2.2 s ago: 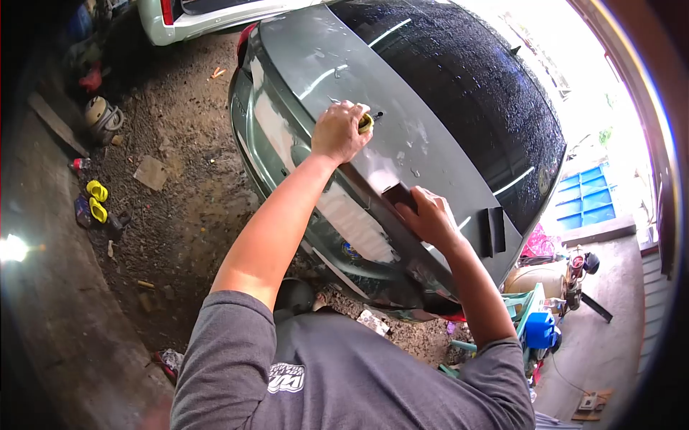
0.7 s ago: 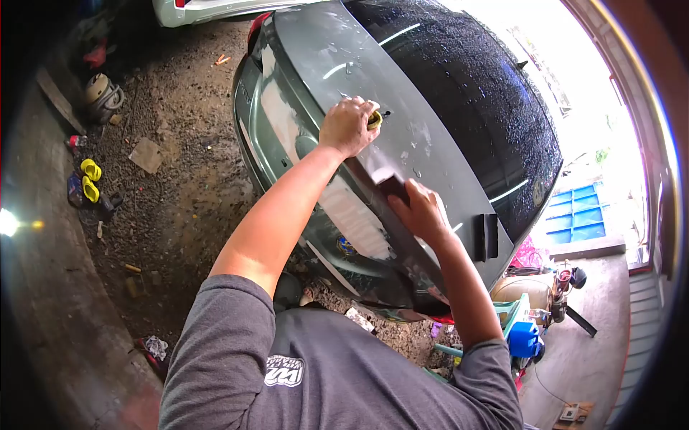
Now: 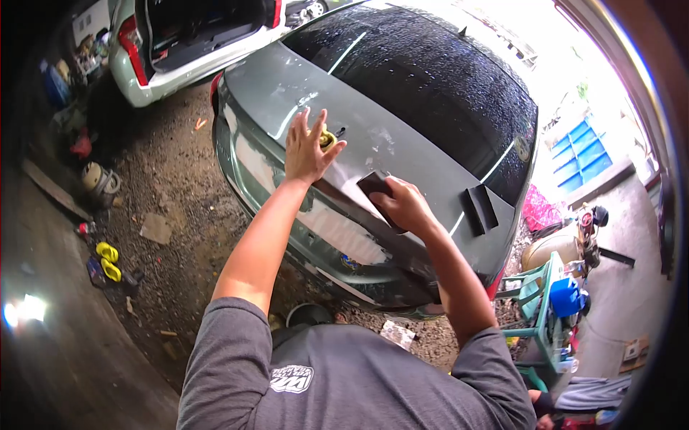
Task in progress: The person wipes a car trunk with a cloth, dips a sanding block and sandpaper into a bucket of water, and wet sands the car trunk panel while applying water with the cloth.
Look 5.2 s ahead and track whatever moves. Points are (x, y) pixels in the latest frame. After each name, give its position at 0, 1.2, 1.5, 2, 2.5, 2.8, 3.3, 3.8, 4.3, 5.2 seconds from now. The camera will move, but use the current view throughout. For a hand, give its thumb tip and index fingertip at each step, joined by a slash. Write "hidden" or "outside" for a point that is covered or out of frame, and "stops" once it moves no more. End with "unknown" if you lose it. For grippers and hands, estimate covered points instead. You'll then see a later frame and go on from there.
sanding block wrapped in black sandpaper: (380, 196) (323, 259) (314, 265) (325, 259) (329, 264) (328, 267) (321, 268) (340, 281) (334, 274) (362, 187)
left hand: (343, 141)/(323, 110) (315, 260)/(312, 254) (306, 261)/(304, 249) (317, 262)/(312, 250) (310, 278)/(316, 257) (318, 285)/(320, 264) (306, 269)/(309, 258) (332, 286)/(332, 273) (330, 287)/(324, 277) (348, 155)/(335, 128)
right hand: (376, 195)/(384, 191) (338, 286)/(341, 256) (345, 274)/(349, 248) (340, 284)/(342, 269) (332, 280)/(344, 256) (333, 284)/(343, 260) (354, 275)/(356, 261) (346, 277)/(342, 270) (337, 290)/(346, 252) (365, 198)/(363, 169)

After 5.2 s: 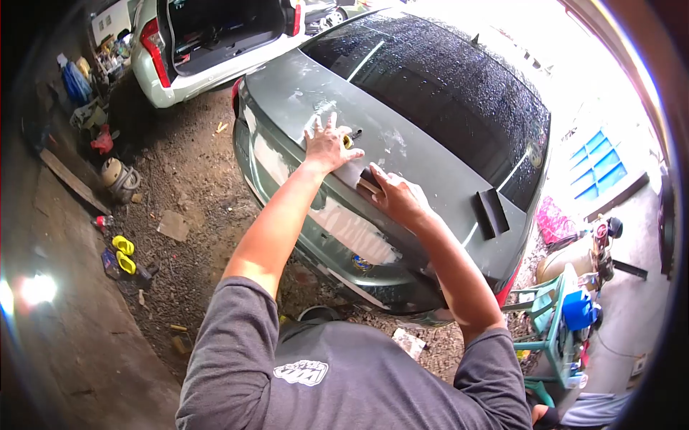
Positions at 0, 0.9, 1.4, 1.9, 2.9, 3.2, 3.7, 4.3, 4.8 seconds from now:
yellow and dark gray cloth: (344, 141) (391, 129) (327, 128) (325, 127) (325, 128) (324, 127) (325, 127) (325, 128) (338, 135)
sanding block wrapped in black sandpaper: (372, 185) (381, 195) (363, 181) (365, 184) (367, 171) (373, 180) (374, 180) (382, 182) (376, 178)
left hand: (361, 155)/(348, 130) (397, 136)/(395, 129) (336, 132)/(327, 116) (334, 131)/(324, 116) (333, 132)/(323, 116) (332, 129)/(323, 115) (334, 130)/(325, 114) (335, 131)/(325, 115) (350, 146)/(339, 135)
right hand: (375, 195)/(373, 168) (384, 207)/(382, 180) (366, 191)/(363, 165) (368, 194)/(364, 166) (374, 182)/(367, 156) (378, 186)/(371, 159) (382, 190)/(375, 162) (385, 192)/(380, 164) (381, 189)/(375, 162)

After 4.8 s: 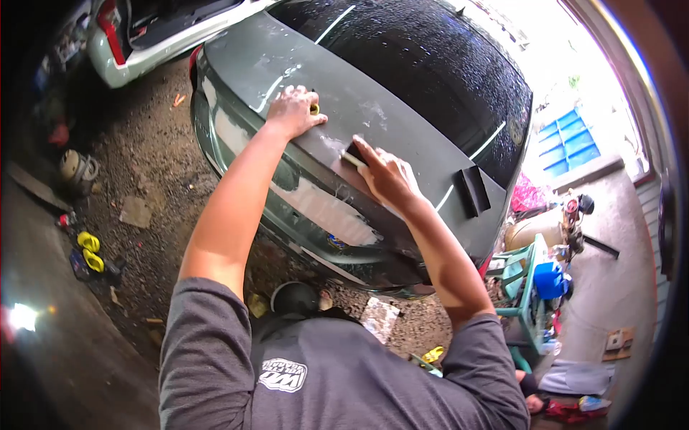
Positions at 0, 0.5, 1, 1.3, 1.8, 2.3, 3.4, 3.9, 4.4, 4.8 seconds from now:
yellow and dark gray cloth: (312, 106) (408, 126) (309, 107) (307, 104) (306, 104) (307, 105) (306, 104) (306, 105) (357, 143) (422, 234)
sanding block wrapped in black sandpaper: (358, 157) (371, 179) (350, 159) (360, 178) (337, 156) (344, 165) (346, 152) (355, 171) (456, 209) (461, 215)
left hand: (326, 119)/(313, 106) (412, 134)/(411, 125) (314, 110)/(308, 91) (310, 106)/(304, 88) (309, 108)/(302, 91) (308, 108)/(302, 91) (309, 108)/(302, 92) (310, 107)/(301, 78) (362, 151)/(368, 130) (418, 242)/(431, 227)
right hand: (364, 169)/(357, 139) (377, 186)/(368, 158) (359, 173)/(349, 142) (362, 187)/(353, 155) (344, 167)/(336, 137) (350, 171)/(341, 141) (355, 167)/(349, 137) (361, 182)/(354, 150) (464, 201)/(467, 194) (472, 209)/(470, 203)

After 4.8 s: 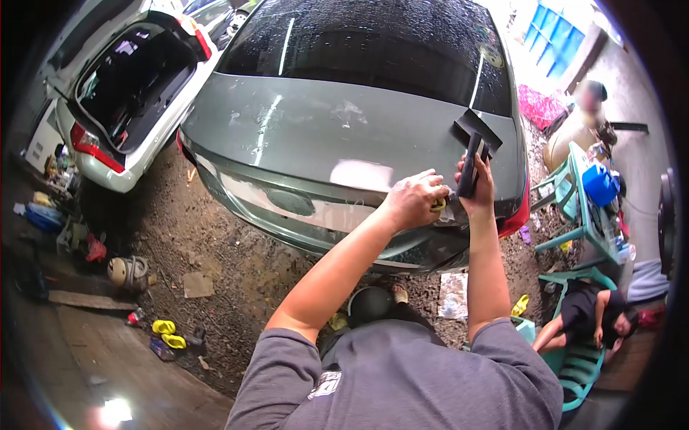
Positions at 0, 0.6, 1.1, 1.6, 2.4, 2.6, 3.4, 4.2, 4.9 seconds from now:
yellow and dark gray cloth: (439, 202) (264, 185) (321, 299) (321, 296) (358, 278) (371, 282) (362, 301) (437, 166) (399, 123)
sanding block wrapped in black sandpaper: (470, 166) (470, 169) (364, 258) (341, 283) (389, 255) (401, 259) (381, 294) (356, 213) (364, 179)
left hand: (439, 211)/(446, 192) (264, 191)/(265, 173) (324, 297)/(326, 289) (336, 294)/(334, 287) (351, 269)/(338, 255) (368, 282)/(354, 244) (374, 301)/(366, 274) (368, 215)/(353, 196) (372, 181)/(360, 171)
right hand: (478, 155)/(475, 150) (474, 158)/(475, 154) (359, 262)/(365, 239) (347, 294)/(343, 256) (399, 233)/(379, 242) (399, 231)/(378, 252) (398, 265)/(366, 274) (430, 163)/(422, 150) (398, 118)/(393, 110)

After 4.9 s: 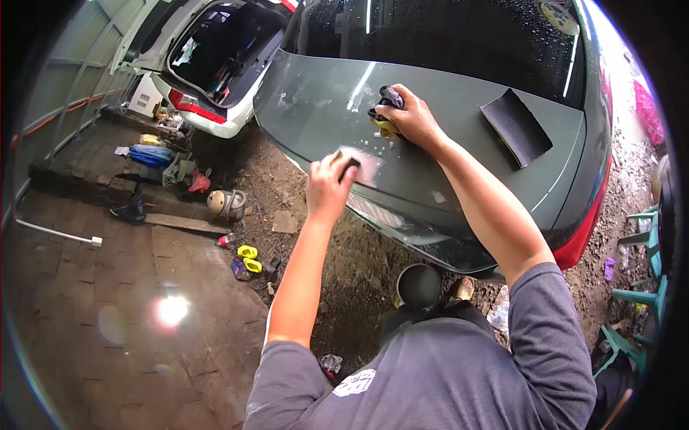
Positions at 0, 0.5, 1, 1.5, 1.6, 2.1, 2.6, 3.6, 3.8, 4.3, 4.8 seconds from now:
left hand: (355, 173)/(347, 161) (357, 171)/(344, 164) (366, 177)/(356, 168) (356, 158)/(343, 153) (357, 160)/(344, 154) (354, 174)/(342, 165) (357, 177)/(347, 167) (359, 183)/(348, 172) (359, 164)/(348, 156) (360, 173)/(350, 164) (370, 175)/(360, 163)

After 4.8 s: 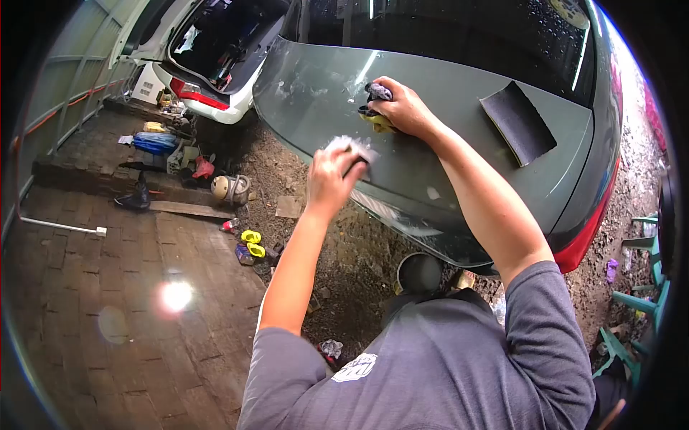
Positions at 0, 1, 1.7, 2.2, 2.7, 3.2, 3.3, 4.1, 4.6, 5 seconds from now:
sanding block wrapped in black sandpaper: (353, 161) (345, 170) (346, 166) (338, 163) (340, 152) (346, 163) (344, 166) (353, 152) (350, 165) (338, 157)
left hand: (363, 168)/(353, 155) (356, 175)/(345, 163) (356, 171)/(344, 159) (349, 166)/(338, 156) (351, 157)/(341, 147) (354, 168)/(344, 157) (355, 171)/(345, 160) (362, 156)/(352, 145) (359, 169)/(349, 158) (350, 161)/(338, 151)

